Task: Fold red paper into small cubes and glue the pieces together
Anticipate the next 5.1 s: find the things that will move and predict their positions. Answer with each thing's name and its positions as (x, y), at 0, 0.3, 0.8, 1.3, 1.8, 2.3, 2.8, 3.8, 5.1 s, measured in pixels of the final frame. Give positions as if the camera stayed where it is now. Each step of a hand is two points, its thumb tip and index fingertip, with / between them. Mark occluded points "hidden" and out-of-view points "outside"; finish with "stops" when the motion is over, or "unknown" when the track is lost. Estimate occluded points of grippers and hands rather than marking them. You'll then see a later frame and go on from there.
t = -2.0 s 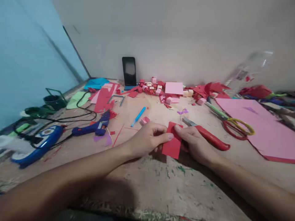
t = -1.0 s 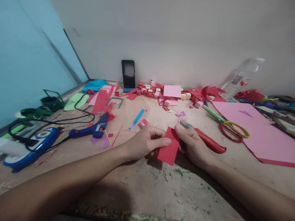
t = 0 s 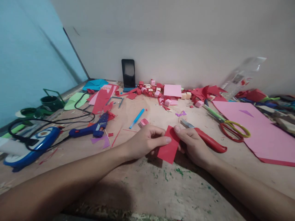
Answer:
red paper square: (169, 144) (169, 144) (169, 138) (167, 134) (168, 133) (165, 129) (168, 128) (166, 128) (168, 130)
left hand: (173, 140)/(161, 150) (173, 139)/(159, 149) (171, 134)/(159, 144) (170, 131)/(160, 142) (177, 137)/(171, 142) (173, 131)/(163, 139) (168, 127)/(162, 132) (165, 127)/(165, 123) (166, 128)/(167, 128)
right hand: (174, 126)/(180, 151) (170, 129)/(180, 152) (168, 132)/(172, 152) (167, 136)/(171, 149) (168, 133)/(170, 143) (165, 131)/(162, 120) (167, 132)/(161, 120) (167, 131)/(164, 128) (169, 129)/(165, 127)

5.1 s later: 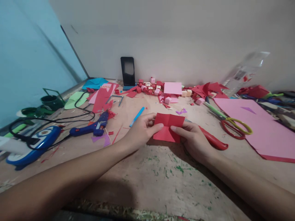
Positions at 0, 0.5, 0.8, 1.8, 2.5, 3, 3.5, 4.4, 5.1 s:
red paper square: (168, 128) (168, 125) (168, 126) (168, 132) (161, 130) (168, 127) (172, 133) (161, 127) (166, 125)
left hand: (166, 126)/(167, 126) (166, 124)/(167, 119) (165, 126)/(167, 122) (160, 125)/(163, 121) (159, 116)/(156, 124) (173, 135)/(173, 117) (167, 129)/(167, 120) (161, 126)/(164, 112) (160, 122)/(162, 119)
right hand: (169, 127)/(165, 125) (168, 126)/(164, 124) (169, 127)/(165, 123) (169, 125)/(170, 125) (165, 129)/(167, 137) (167, 127)/(163, 122) (169, 126)/(165, 122) (162, 138)/(157, 119) (169, 126)/(166, 122)

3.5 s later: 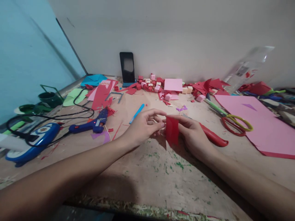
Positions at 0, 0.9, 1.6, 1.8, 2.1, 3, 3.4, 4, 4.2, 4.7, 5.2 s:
red paper square: (172, 130) (161, 123) (167, 122) (166, 122) (165, 119) (169, 115) (168, 115) (167, 127) (168, 121) (167, 115) (166, 127)
left hand: (167, 126)/(167, 117) (162, 123)/(164, 108) (161, 119)/(162, 116) (160, 119)/(162, 115) (160, 117)/(158, 115) (164, 118)/(163, 116) (164, 119)/(161, 113) (166, 124)/(163, 122) (163, 117)/(160, 118) (161, 115)/(158, 114) (165, 121)/(165, 120)
right hand: (169, 122)/(165, 118) (163, 134)/(158, 116) (169, 123)/(166, 118) (169, 123)/(166, 118) (179, 112)/(164, 117) (171, 123)/(168, 127) (178, 118)/(168, 124) (170, 123)/(163, 120) (174, 120)/(165, 120) (179, 122)/(166, 114) (167, 125)/(167, 127)

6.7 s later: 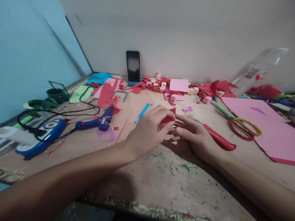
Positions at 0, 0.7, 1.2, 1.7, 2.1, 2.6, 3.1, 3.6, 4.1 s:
red paper square: (168, 118) (178, 120) (179, 122) (179, 123) (174, 118) (172, 118) (172, 123) (168, 123) (170, 124)
left hand: (172, 122)/(174, 125) (172, 126)/(176, 124) (167, 129)/(174, 134) (176, 138)/(172, 137) (174, 127)/(173, 131) (174, 125)/(173, 127) (173, 116)/(173, 117) (171, 116)/(173, 122) (172, 127)/(169, 133)
right hand: (173, 129)/(167, 116) (173, 126)/(171, 118) (177, 131)/(171, 120) (177, 122)/(175, 120) (177, 126)/(174, 120) (173, 126)/(173, 126) (174, 125)/(172, 125) (174, 126)/(174, 127) (173, 126)/(174, 128)

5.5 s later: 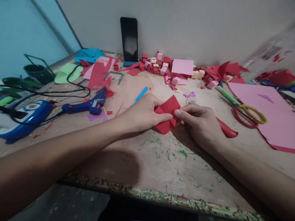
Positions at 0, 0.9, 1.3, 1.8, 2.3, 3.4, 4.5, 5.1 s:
red paper square: (168, 114) (167, 111) (167, 109) (164, 106) (166, 114) (170, 101) (171, 100) (170, 103)
left hand: (174, 117)/(161, 124) (174, 114)/(171, 121) (173, 112)/(166, 119) (169, 108)/(166, 111) (172, 115)/(168, 120) (167, 105)/(166, 89) (171, 110)/(170, 108) (172, 113)/(174, 105)
right hand: (171, 111)/(176, 119) (173, 112)/(174, 118) (171, 112)/(171, 118) (171, 112)/(171, 121) (172, 111)/(173, 118) (172, 110)/(177, 114) (191, 98)/(187, 103) (184, 112)/(185, 109)

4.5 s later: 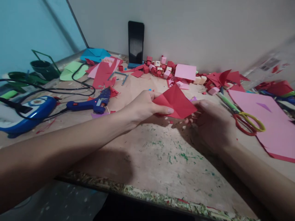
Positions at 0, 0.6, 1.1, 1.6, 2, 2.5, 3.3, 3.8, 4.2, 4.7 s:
red paper square: (175, 103) (174, 106) (174, 107) (173, 108) (173, 108) (174, 107) (175, 109) (175, 110) (173, 111) (172, 104)
left hand: (174, 113)/(173, 111) (175, 116)/(178, 108) (172, 116)/(175, 108) (171, 116)/(175, 109) (171, 113)/(174, 108) (175, 117)/(177, 113) (176, 121)/(181, 116) (176, 121)/(182, 117) (175, 118)/(173, 124) (177, 112)/(174, 116)
right hand: (194, 103)/(190, 108) (187, 116)/(188, 113) (187, 115)/(186, 116) (185, 121)/(182, 122) (180, 124)/(181, 125) (179, 113)/(188, 101) (176, 114)/(176, 122) (176, 113)/(178, 124) (174, 116)/(178, 127) (175, 117)/(175, 126)

